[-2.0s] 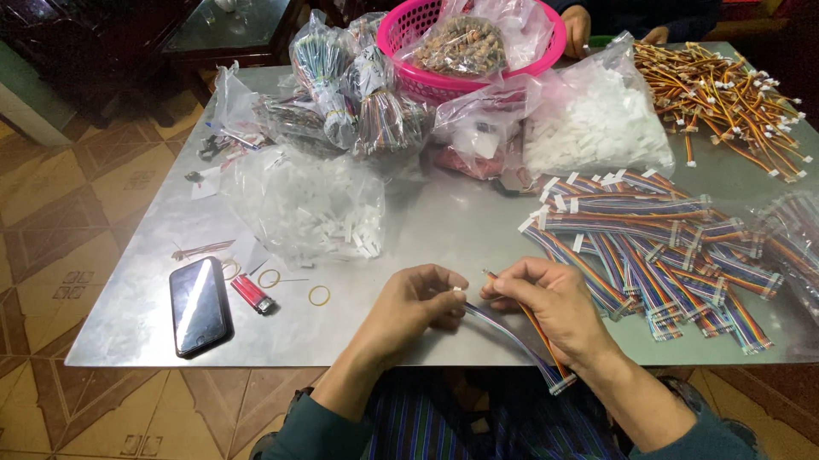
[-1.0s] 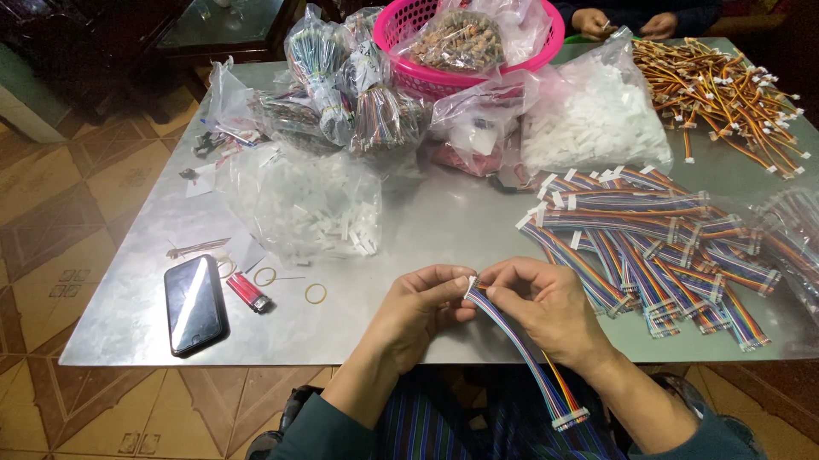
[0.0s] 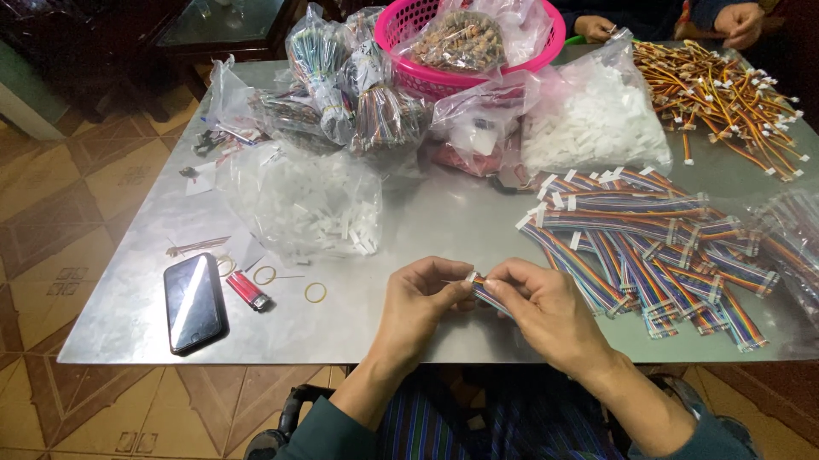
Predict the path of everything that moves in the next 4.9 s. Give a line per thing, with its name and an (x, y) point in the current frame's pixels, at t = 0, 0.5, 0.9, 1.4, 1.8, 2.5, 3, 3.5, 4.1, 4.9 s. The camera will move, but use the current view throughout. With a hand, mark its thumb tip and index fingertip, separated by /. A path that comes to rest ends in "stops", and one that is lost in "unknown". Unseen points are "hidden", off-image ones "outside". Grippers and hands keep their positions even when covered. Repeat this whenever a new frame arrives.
rainbow ribbon cable: (493, 300) (486, 298) (486, 290) (490, 288) (626, 200) hidden hidden hidden hidden hidden
pile of rainbow ribbon cables: (644, 245) (644, 245) (644, 245) (644, 245) (644, 245) (614, 252) (553, 256) (540, 249) (468, 258) (453, 258)
left hand: (473, 287)/(473, 273) (475, 285)/(477, 273) (472, 283)/(463, 256) (483, 284)/(469, 267) (524, 305)/(500, 260) (578, 301)/(542, 226) (492, 282)/(467, 218) (513, 314)/(467, 223) (478, 313)/(446, 219) (467, 317)/(450, 220)
right hand: (498, 285)/(483, 290) (489, 284)/(479, 292) (491, 283)/(482, 289) (488, 289)/(498, 309) (603, 204)/(622, 178) (578, 286)/(603, 240) (649, 207)/(673, 183) (592, 227)/(615, 207) (490, 265)/(487, 249) (489, 161)/(477, 163)

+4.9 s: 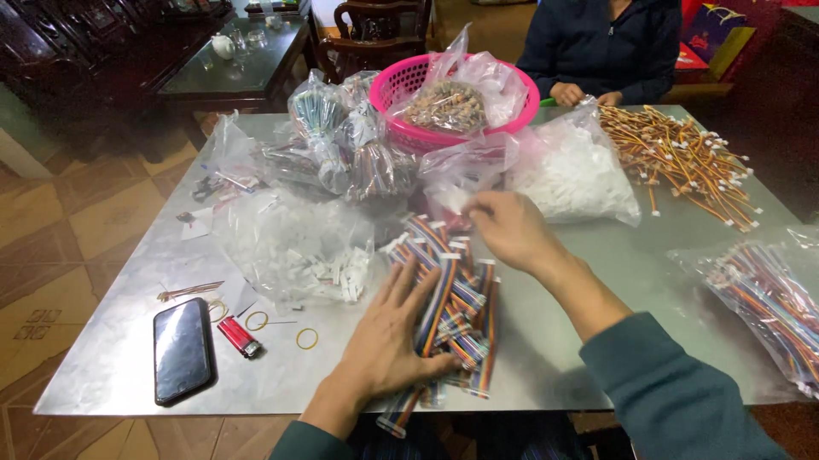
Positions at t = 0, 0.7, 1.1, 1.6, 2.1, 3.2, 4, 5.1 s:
pile of rainbow ribbon cables: (444, 307) (454, 328) (456, 328) (458, 327) (445, 297) (420, 276) (419, 279) (421, 270)
left hand: (456, 364)/(440, 268) (471, 356)/(453, 281) (479, 353)/(453, 274) (483, 357)/(458, 276) (452, 341)/(432, 271) (446, 342)/(423, 270) (460, 357)/(440, 300) (448, 332)/(443, 299)
right hand: (475, 213)/(465, 214) (393, 243)/(388, 247) (394, 249)/(391, 241) (370, 229)/(365, 219) (501, 239)/(499, 255) (449, 275)/(445, 272) (472, 281)/(459, 291) (452, 175)/(446, 176)

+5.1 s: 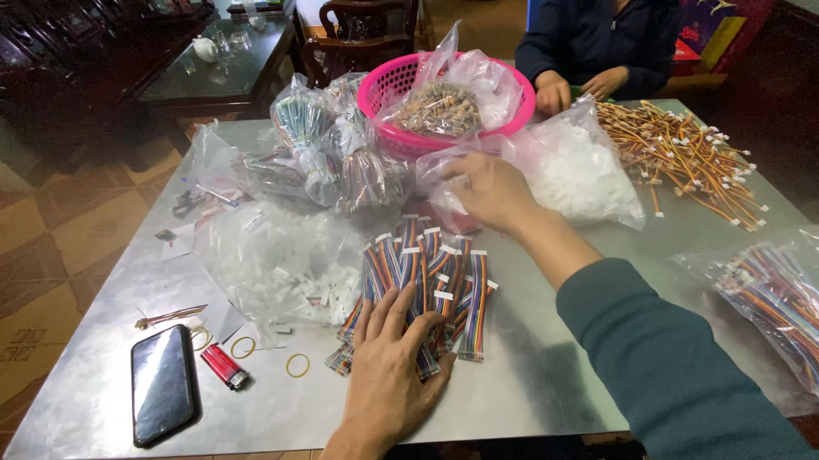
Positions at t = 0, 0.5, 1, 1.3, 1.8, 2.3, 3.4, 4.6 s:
small white connector: hidden (458, 188) (480, 207) (465, 192) (459, 204) hidden hidden hidden
right hand: (447, 183)/(441, 184) (451, 189)/(445, 184) (477, 214)/(461, 207) (470, 214)/(472, 216) (462, 218)/(449, 225) (442, 220)/(452, 223) (445, 222)/(445, 227) (429, 215)/(473, 205)

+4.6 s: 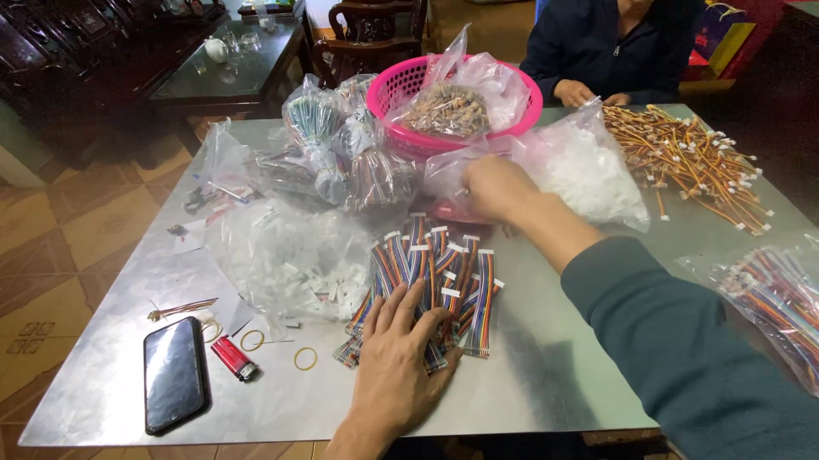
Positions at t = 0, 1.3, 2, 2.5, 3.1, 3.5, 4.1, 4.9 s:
pile of rainbow ribbon cables: (422, 285) (434, 284) (406, 291) (401, 286) (415, 297) (427, 306) (424, 312) (430, 323)
clear bag of red sleeves: (452, 181) (473, 193) stops
small white connector: hidden (565, 267) (519, 254) (521, 261) (525, 269) (563, 272) (634, 278) (595, 302)
left hand: (457, 352)/(449, 316) (478, 345)/(464, 311) (460, 340)/(479, 295) (470, 319)/(466, 297) (457, 265)/(445, 248) (444, 263)/(451, 252) (461, 309)/(437, 291) (384, 267)/(401, 266)
right hand: (437, 215)/(480, 205) (559, 281)/(547, 278) (537, 257)/(520, 253) (542, 274)/(510, 255) (544, 269)/(509, 248) (547, 285)/(507, 271) (589, 284)/(584, 278) (581, 309)/(579, 306)

